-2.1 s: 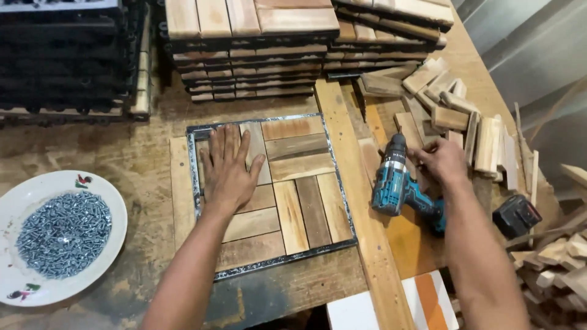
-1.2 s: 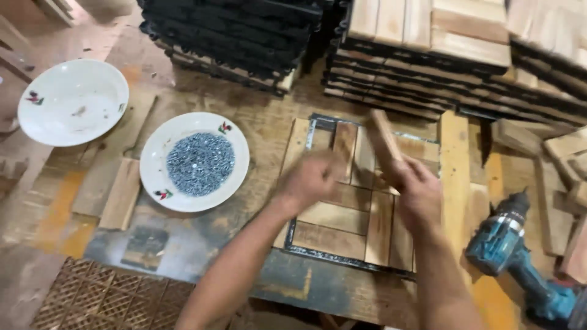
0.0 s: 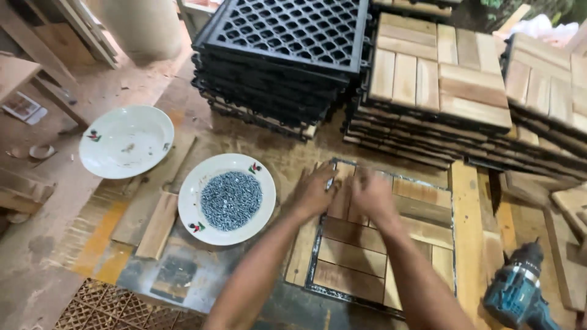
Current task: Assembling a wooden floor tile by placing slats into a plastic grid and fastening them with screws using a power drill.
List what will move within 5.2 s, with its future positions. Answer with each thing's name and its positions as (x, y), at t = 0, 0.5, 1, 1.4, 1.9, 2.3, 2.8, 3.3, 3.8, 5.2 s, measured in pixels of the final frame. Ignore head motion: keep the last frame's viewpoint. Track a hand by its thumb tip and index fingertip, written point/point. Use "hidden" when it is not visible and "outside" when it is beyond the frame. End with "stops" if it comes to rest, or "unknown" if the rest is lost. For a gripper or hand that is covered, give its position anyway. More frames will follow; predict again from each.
black plastic lattice grid: (286, 26) (289, 16) (365, 68) (402, 251) (400, 253) (408, 240) (394, 240) (392, 246) (393, 242) (369, 230)
left hand: (338, 184)/(339, 171) (314, 70)/(300, 71) (263, 130)/(259, 106) (325, 173)/(346, 163) (328, 196)/(331, 177) (341, 221)/(331, 196) (346, 271)/(327, 242) (343, 290)/(327, 258) (334, 277)/(331, 255) (326, 257)/(326, 256)
right hand: (351, 178)/(357, 178) (354, 55)/(362, 59) (419, 192)/(432, 158) (551, 256)/(489, 228) (484, 287)/(477, 279) outside/(374, 315) (422, 326)/(450, 287) outside/(452, 291) (429, 324)/(452, 288) (398, 258)/(423, 228)

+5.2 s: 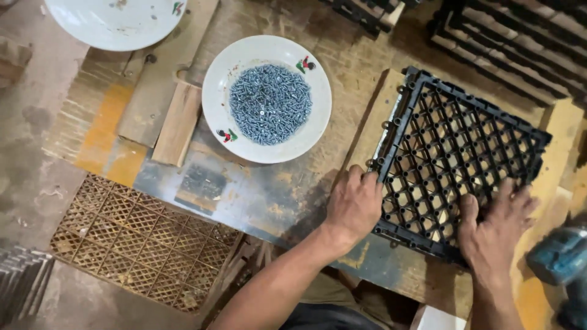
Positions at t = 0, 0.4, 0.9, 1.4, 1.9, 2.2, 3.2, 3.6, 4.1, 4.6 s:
black plastic lattice grid: (451, 170) (457, 156) (467, 161) (470, 153) (465, 171) (471, 170) (461, 176) (464, 177) (460, 176) (452, 175)
left hand: (380, 188)/(377, 185) (380, 183)/(375, 175) (380, 182)/(375, 175) (385, 178)/(377, 170) (420, 89)/(406, 78) (414, 82)/(409, 68) (452, 95)/(454, 80) (491, 96)/(468, 76) (476, 100)/(461, 83) (484, 94)/(463, 90)
right hand: (467, 203)/(512, 175) (389, 164)/(404, 125) (390, 165)/(403, 126) (387, 165)/(401, 129) (387, 165)/(397, 134) (390, 156)/(401, 125) (511, 135)/(535, 121) (523, 134)/(544, 119) (512, 129)/(538, 119) (505, 117)/(508, 123)

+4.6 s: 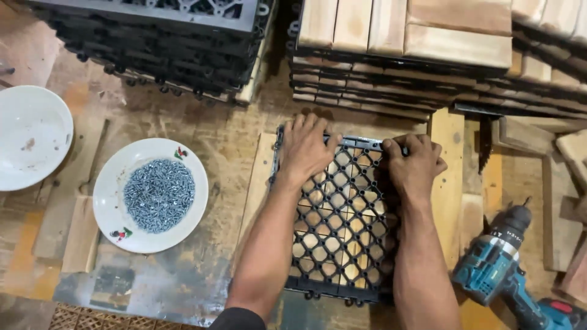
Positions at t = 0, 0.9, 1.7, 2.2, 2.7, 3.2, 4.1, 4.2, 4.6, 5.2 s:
left hand: (339, 136)/(325, 135) (345, 138)/(326, 135) (350, 135)/(326, 133) (341, 126)/(325, 130) (341, 151)/(325, 116) (340, 209)/(317, 154) (341, 211)/(318, 156) (341, 211)/(318, 157) (340, 207)/(318, 158) (350, 238)/(319, 175)
right hand: (384, 143)/(392, 147) (370, 144)/(393, 148) (372, 144)/(402, 129) (392, 145)/(421, 132) (394, 153)/(420, 137) (378, 168)/(408, 143) (404, 212)/(434, 180) (409, 217)/(440, 179) (378, 222)/(399, 191) (385, 178)/(414, 148)

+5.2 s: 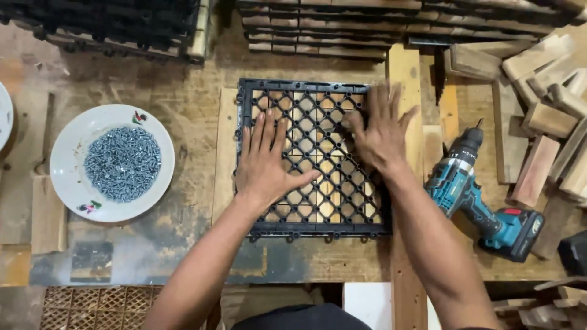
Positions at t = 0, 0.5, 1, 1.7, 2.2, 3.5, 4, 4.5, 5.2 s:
teal cordless drill: (466, 192) (466, 192) (466, 192) (466, 192) (466, 192) (437, 268) (416, 276) (399, 253) (313, 90)
handful of small silver screws: hidden hidden hidden hidden hidden (202, 195) (289, 213) (284, 192) hidden
left hand: (321, 176)/(284, 120) (320, 175)/(282, 118) (317, 170)/(281, 118) (312, 164)/(283, 122) (171, 159)/(143, 143) (203, 177)/(218, 169) (293, 191)/(309, 191) (287, 167)/(300, 168) (273, 109)/(234, 107)
right hand: (347, 112)/(373, 82) (348, 150)/(377, 114) (331, 137)/(355, 96) (326, 139)/(341, 109) (442, 198)/(463, 152) (406, 270)/(434, 201) (379, 273)/(388, 265) (377, 255)/(392, 204) (300, 117)/(298, 101)

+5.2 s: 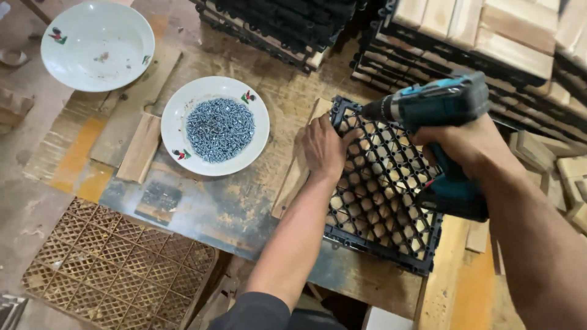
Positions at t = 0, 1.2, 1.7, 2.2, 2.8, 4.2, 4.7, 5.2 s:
teal cordless drill: (440, 124) (399, 84) (421, 99) (470, 181) (457, 202) (450, 122) (442, 94) (470, 176)
handful of small silver screws: hidden hidden hidden (331, 142) (352, 153) hidden hidden hidden
left hand: (362, 129)/(325, 117) (361, 131)/(325, 117) (337, 125)/(334, 123) (328, 131)/(337, 123) (359, 132)/(369, 127) (364, 150)/(370, 146) (365, 145)/(371, 139) (375, 140)/(364, 137)
right hand: (417, 141)/(416, 128) (393, 113)/(389, 105) (407, 129)/(407, 116) (438, 190)/(453, 164) (422, 206)/(429, 205) (429, 142)/(433, 137) (426, 121)/(429, 114) (440, 185)/(463, 158)

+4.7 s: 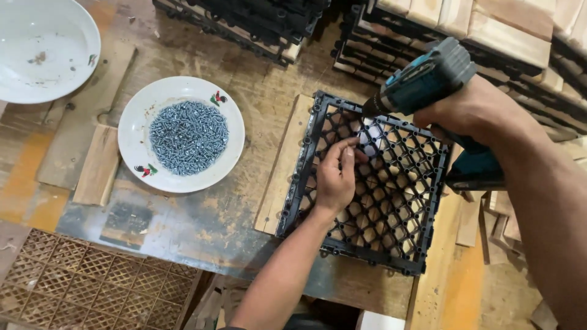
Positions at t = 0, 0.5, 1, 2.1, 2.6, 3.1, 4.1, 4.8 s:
teal cordless drill: (433, 93) (463, 183) (484, 241) (467, 134) (448, 98) (473, 186) (506, 291) (514, 149)
handful of small silver screws: hidden hidden hidden hidden (352, 177) (355, 174) (386, 212) hidden
left hand: (350, 149)/(357, 141) (361, 144)/(349, 139) (372, 150)/(378, 154) (383, 189)/(386, 192) (353, 163)/(368, 152) (363, 153)/(359, 148) (412, 200)/(408, 202) (401, 168)/(403, 162)
right hand: (416, 124)/(419, 115) (432, 195)/(456, 162) (451, 243)/(455, 248) (441, 157)/(444, 146) (436, 133)/(440, 127) (448, 207)/(453, 189) (478, 300)/(491, 268) (481, 168)/(484, 154)

